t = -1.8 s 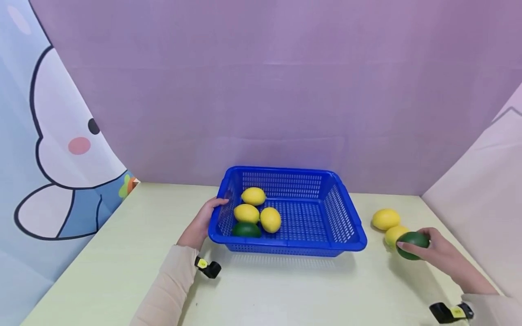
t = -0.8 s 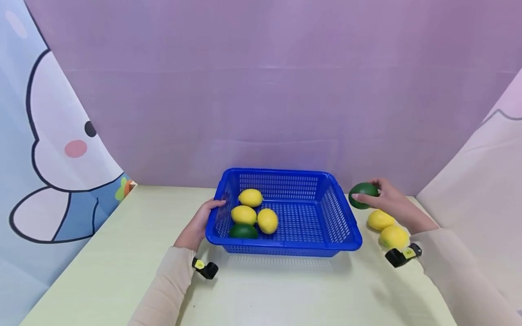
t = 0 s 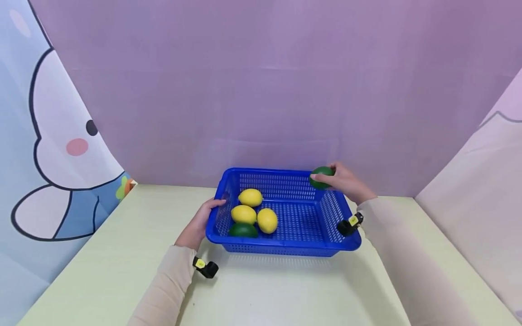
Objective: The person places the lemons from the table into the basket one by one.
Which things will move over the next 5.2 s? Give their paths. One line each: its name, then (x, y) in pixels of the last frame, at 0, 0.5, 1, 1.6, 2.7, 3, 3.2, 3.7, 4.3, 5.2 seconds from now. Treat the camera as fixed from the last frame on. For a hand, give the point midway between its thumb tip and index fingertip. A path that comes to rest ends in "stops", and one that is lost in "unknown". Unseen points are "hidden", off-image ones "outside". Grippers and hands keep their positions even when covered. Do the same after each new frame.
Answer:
dark green lemon: (322, 177) (305, 184) (296, 195) (297, 209) stops
right hand: (318, 175) (299, 181) (290, 193) (290, 208) (289, 205) (293, 201) (298, 196) (306, 188) (315, 183) (332, 180)

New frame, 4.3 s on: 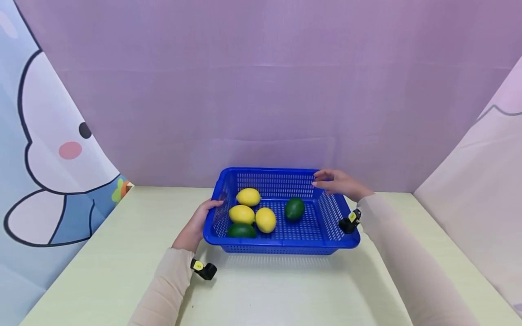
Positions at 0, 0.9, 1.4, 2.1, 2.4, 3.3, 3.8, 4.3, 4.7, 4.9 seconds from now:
right hand: (312, 181) (329, 178) (344, 179) (367, 193) (383, 198) (391, 217) (390, 224) (387, 228) stops

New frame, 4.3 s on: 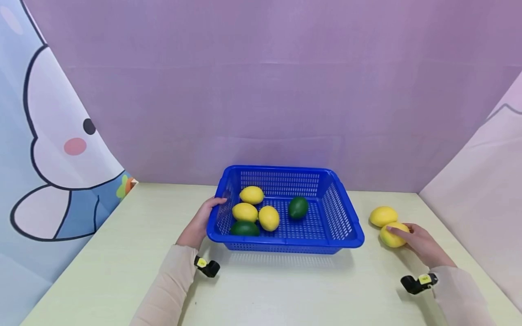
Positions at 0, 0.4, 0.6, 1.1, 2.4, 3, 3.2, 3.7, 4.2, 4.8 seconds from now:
yellow lemon: (395, 235) (395, 236) (397, 237) (400, 232) (382, 205) (372, 195) (369, 191) (360, 183) (344, 178) (326, 179)
right hand: (393, 229) (394, 230) (395, 231) (400, 226) (380, 199) (370, 188) (367, 184) (357, 176) (341, 171) (325, 172)

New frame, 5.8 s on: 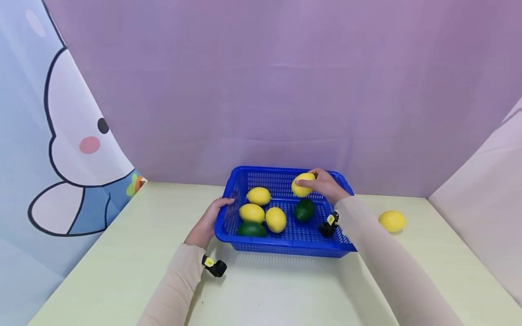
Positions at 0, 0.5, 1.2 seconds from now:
yellow lemon: (303, 185) (291, 189) hidden
right hand: (301, 180) (287, 186) unknown

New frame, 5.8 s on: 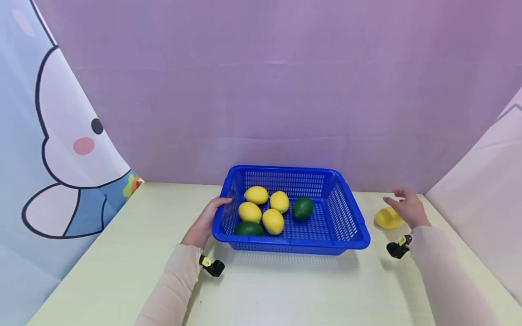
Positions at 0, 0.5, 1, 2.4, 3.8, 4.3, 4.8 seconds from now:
yellow lemon: (389, 218) (389, 218) (389, 218) (392, 204) (358, 178) (339, 178) (321, 183)
right hand: (387, 195) (389, 207) (388, 214) (385, 201) (354, 172) (335, 175) (317, 180)

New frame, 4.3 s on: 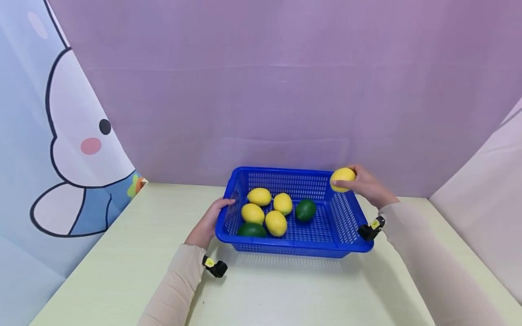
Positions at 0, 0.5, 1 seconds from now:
yellow lemon: (343, 180) (325, 184) hidden
right hand: (338, 177) (320, 182) unknown

